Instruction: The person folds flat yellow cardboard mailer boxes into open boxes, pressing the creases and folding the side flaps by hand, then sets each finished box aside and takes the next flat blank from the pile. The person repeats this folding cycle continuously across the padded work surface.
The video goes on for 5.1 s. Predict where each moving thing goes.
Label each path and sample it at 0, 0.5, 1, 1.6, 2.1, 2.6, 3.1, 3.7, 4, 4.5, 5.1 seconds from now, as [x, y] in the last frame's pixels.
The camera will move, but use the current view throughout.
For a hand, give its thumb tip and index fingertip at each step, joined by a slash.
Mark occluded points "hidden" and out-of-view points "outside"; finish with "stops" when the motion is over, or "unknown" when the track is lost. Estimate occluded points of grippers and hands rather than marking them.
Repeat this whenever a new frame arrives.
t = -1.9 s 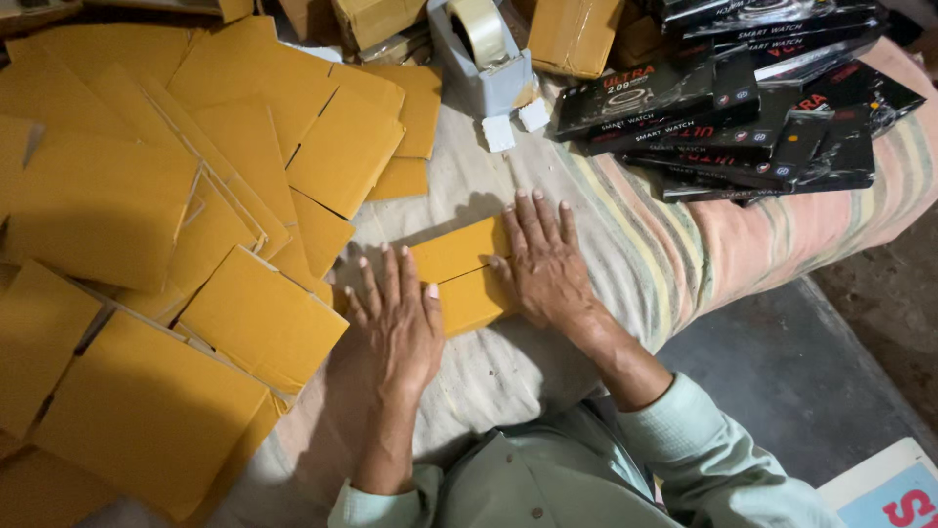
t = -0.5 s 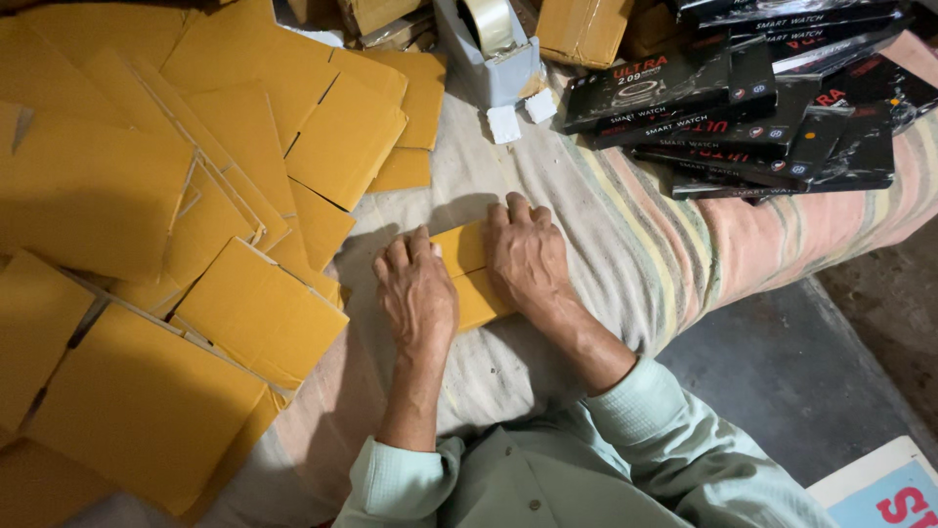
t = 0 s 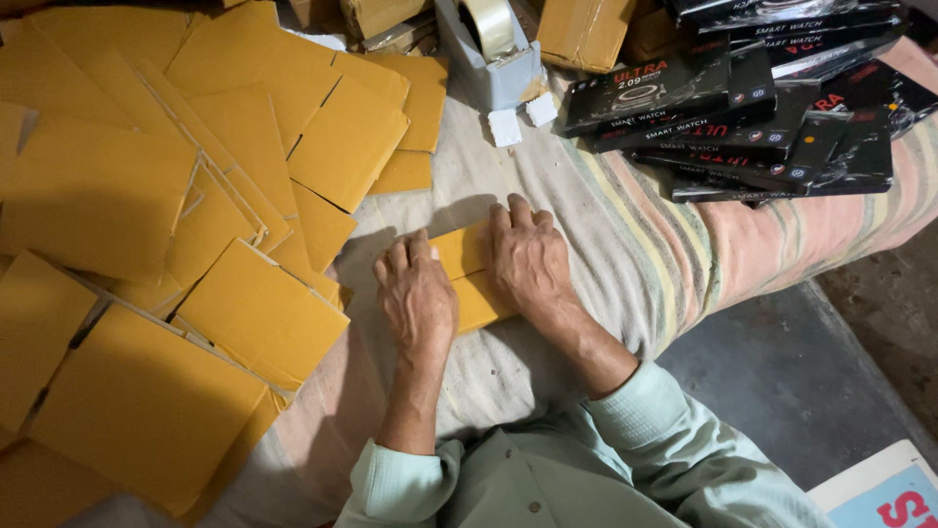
left hand: [434, 254]/[420, 231] [433, 255]/[420, 230] [436, 253]/[421, 231] [432, 253]/[420, 230] [439, 254]/[422, 232] [440, 246]/[429, 242] [435, 234]/[430, 234] [438, 237]/[432, 240] [442, 231]/[432, 242] [487, 310]/[450, 238] [467, 338]/[432, 262]
right hand: [482, 236]/[501, 208] [489, 234]/[499, 212] [488, 235]/[498, 210] [478, 241]/[498, 207] [496, 232]/[498, 204] [468, 233]/[487, 216] [442, 243]/[458, 236] [443, 247]/[458, 238] [473, 228]/[490, 218] [484, 337]/[486, 225] [487, 327]/[480, 232]

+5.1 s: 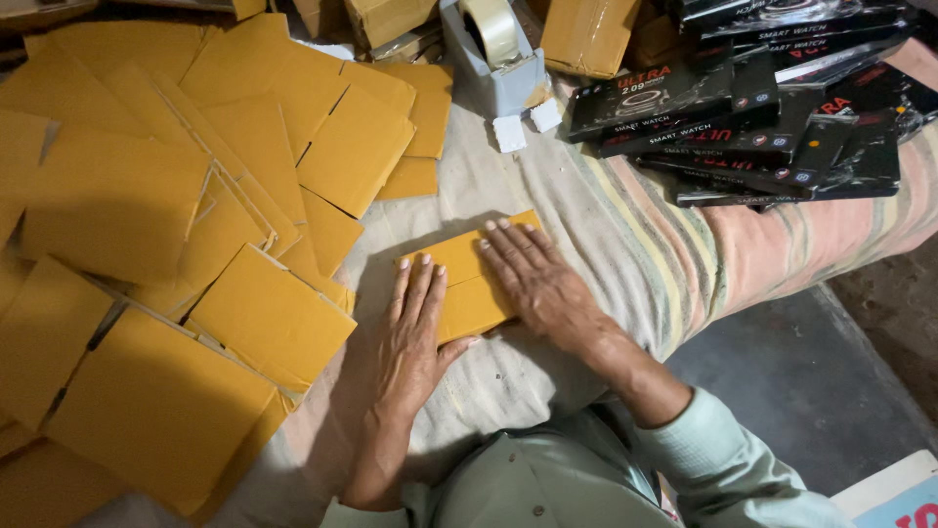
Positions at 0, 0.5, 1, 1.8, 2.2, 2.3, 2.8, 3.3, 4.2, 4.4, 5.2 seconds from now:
folded yellow cardboard box: [471, 280] [474, 275] [478, 273] outside outside outside outside hidden hidden hidden hidden
yellow cardboard box blank: [270, 318] [270, 318] [270, 318] [270, 318] [270, 318] [270, 319] [284, 318] [400, 229] [479, 139] [489, 124] [432, 236]
yellow cardboard mailer box: [127, 390] [127, 390] [127, 390] [127, 390] [127, 390] [127, 390] [127, 390] [127, 390] [240, 400] [241, 352] [359, 184]
left hand: [473, 343]/[438, 267] [473, 337]/[432, 275] [471, 334]/[409, 277] [449, 316]/[435, 290] [450, 309]/[431, 277] [455, 311]/[433, 272] [451, 312]/[433, 281] [424, 327]/[402, 303] [197, 428]/[131, 457] [224, 380]/[227, 379] [294, 296]/[318, 257]
right hand: [493, 331]/[486, 237] [531, 278]/[549, 228] [535, 240]/[538, 211] [340, 497]/[323, 485] [338, 349]/[346, 303] [337, 353]/[344, 282] [338, 301]/[344, 298] [562, 199]/[546, 209] [591, 221]/[576, 214] [599, 219]/[587, 217] [575, 234]/[550, 207]

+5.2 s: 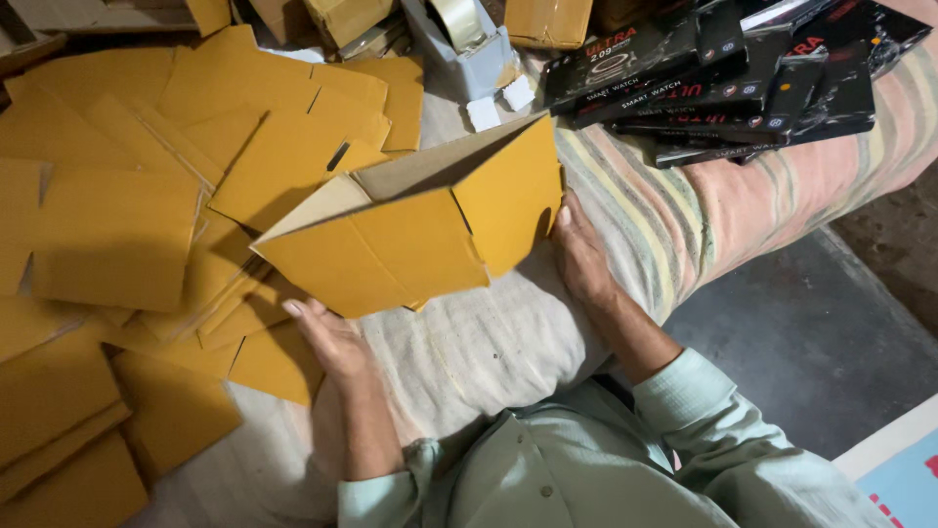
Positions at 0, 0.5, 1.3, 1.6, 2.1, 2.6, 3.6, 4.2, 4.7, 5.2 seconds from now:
yellow cardboard box blank: [418, 227] [456, 245] [453, 267] [469, 262] [448, 253] [443, 238] hidden hidden hidden hidden
yellow cardboard mailer box: [315, 176] [315, 176] [315, 176] [315, 176] [315, 176] [315, 176] [315, 176] [352, 179] [412, 244] [461, 236]
left hand: [290, 301]/[311, 261] [349, 334]/[337, 280] [391, 359]/[352, 287] [424, 333]/[372, 281] [368, 295]/[359, 283] [344, 301]/[354, 274] [434, 294]/[405, 273] [415, 289]/[369, 264] [393, 361]/[359, 340] [486, 319]/[344, 275]
right hand: [560, 209]/[534, 184] [529, 197]/[529, 150] [556, 284]/[557, 159] [598, 325]/[564, 173] [548, 233]/[558, 199] [563, 222]/[557, 213] outside [458, 199]/[461, 191] [565, 199]/[566, 189] [561, 244]/[579, 128]

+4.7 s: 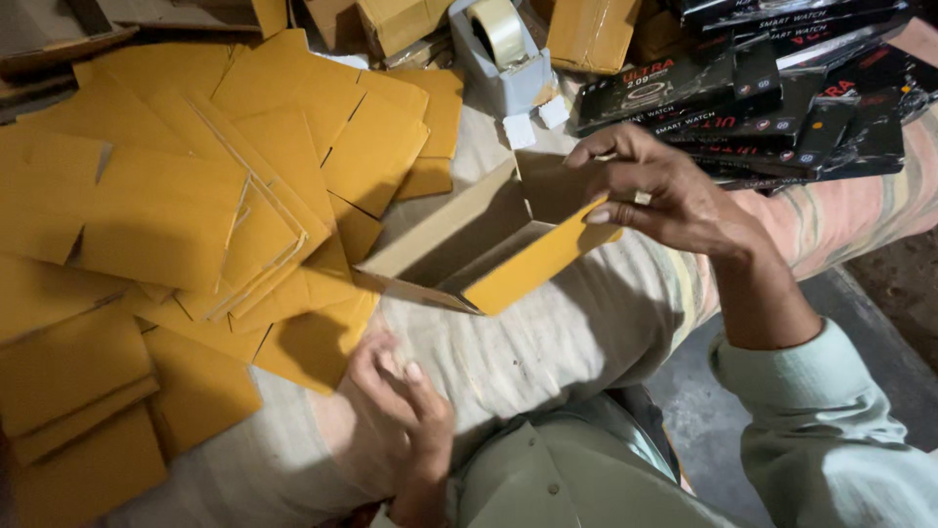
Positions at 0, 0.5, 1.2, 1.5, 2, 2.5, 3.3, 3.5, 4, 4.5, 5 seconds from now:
yellow cardboard mailer box: [491, 235] [519, 236] [501, 230] [501, 227] [498, 230] [492, 238] [491, 231] [507, 219] [501, 236] [491, 245] [495, 246]
left hand: [414, 360]/[381, 337] [509, 326]/[375, 272] [447, 322]/[370, 222] [459, 319]/[375, 234] [461, 323]/[379, 239] [461, 322]/[378, 243] [411, 324]/[405, 237] [445, 318]/[465, 262] [443, 276]/[369, 232] [440, 284]/[394, 235] [449, 290]/[401, 238]
right hand: [596, 216]/[598, 206] [587, 259]/[612, 150] [555, 287]/[572, 184] [554, 267]/[572, 174] [564, 277]/[564, 194] [529, 228]/[508, 196] [599, 223]/[579, 179] [568, 273]/[549, 239] [558, 234]/[571, 169] [526, 253]/[544, 186] [468, 285]/[495, 204]

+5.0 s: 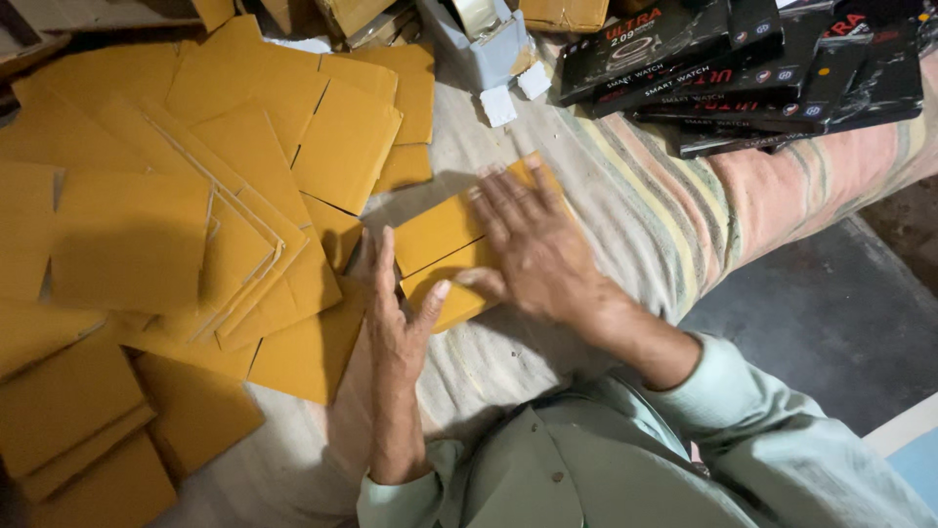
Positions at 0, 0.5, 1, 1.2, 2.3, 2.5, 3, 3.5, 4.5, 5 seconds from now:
yellow cardboard mailer box: [476, 245] [480, 246] [453, 256] [450, 259] [455, 253] [460, 252] [454, 256] [461, 255] [464, 265] [461, 267]
left hand: [440, 284]/[385, 233] [401, 283]/[375, 242] [383, 265]/[363, 224] [389, 265]/[364, 229] [490, 224]/[468, 175] [447, 237]/[414, 197] [492, 205]/[463, 165] [451, 231]/[416, 191] [416, 230]/[407, 231] [418, 233]/[409, 230]
right hand: [460, 277]/[480, 188] [433, 259]/[443, 179] [484, 214]/[518, 151] [470, 226]/[489, 160] [487, 214]/[488, 158] [492, 220]/[491, 162] [491, 219]/[497, 161] [505, 221]/[500, 162] [471, 197]/[482, 186] [464, 209]/[472, 193]

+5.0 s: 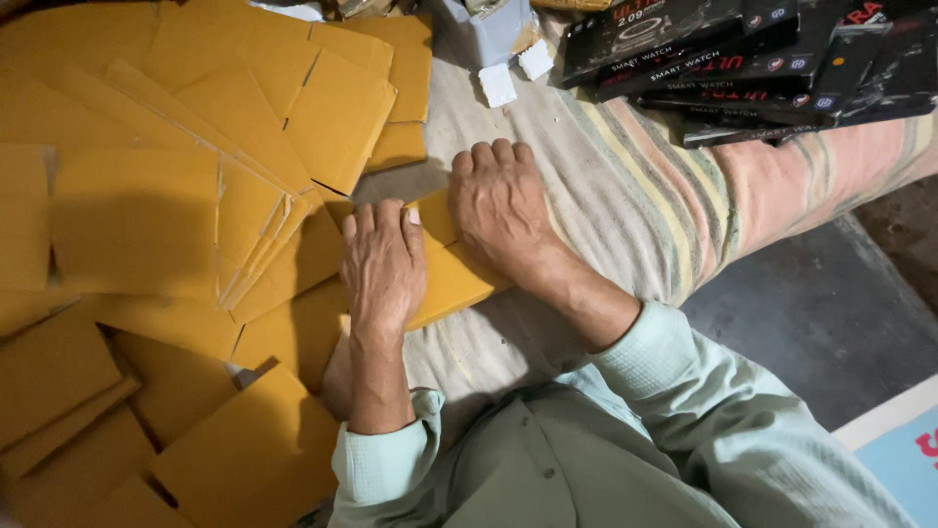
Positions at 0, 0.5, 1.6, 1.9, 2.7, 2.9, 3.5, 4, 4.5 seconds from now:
yellow cardboard mailer box: [454, 252] [459, 250] [460, 239] [460, 239] [459, 240] [463, 233] [460, 243] [460, 238] [463, 234]
flat yellow cardboard blank: [227, 462] [227, 462] [227, 462] [217, 479] [222, 157] [365, 155] stops
flat yellow cardboard blank: hidden hidden hidden hidden [141, 285] [141, 285] [148, 336] [173, 184] [188, 165]
left hand: [411, 216]/[401, 213] [414, 218]/[399, 212] [326, 335]/[271, 322] [291, 314]/[282, 355] [356, 219]/[324, 160] [405, 273]/[406, 229] [290, 296]/[194, 290] [290, 228]/[226, 171] [496, 341]/[439, 240]
right hand: [459, 192]/[468, 177] [435, 219]/[444, 194] [433, 277]/[450, 183] [433, 276]/[450, 183] [425, 277]/[440, 184] [410, 284]/[410, 206] [463, 328]/[446, 191] [468, 323]/[452, 188] [443, 271]/[422, 205]

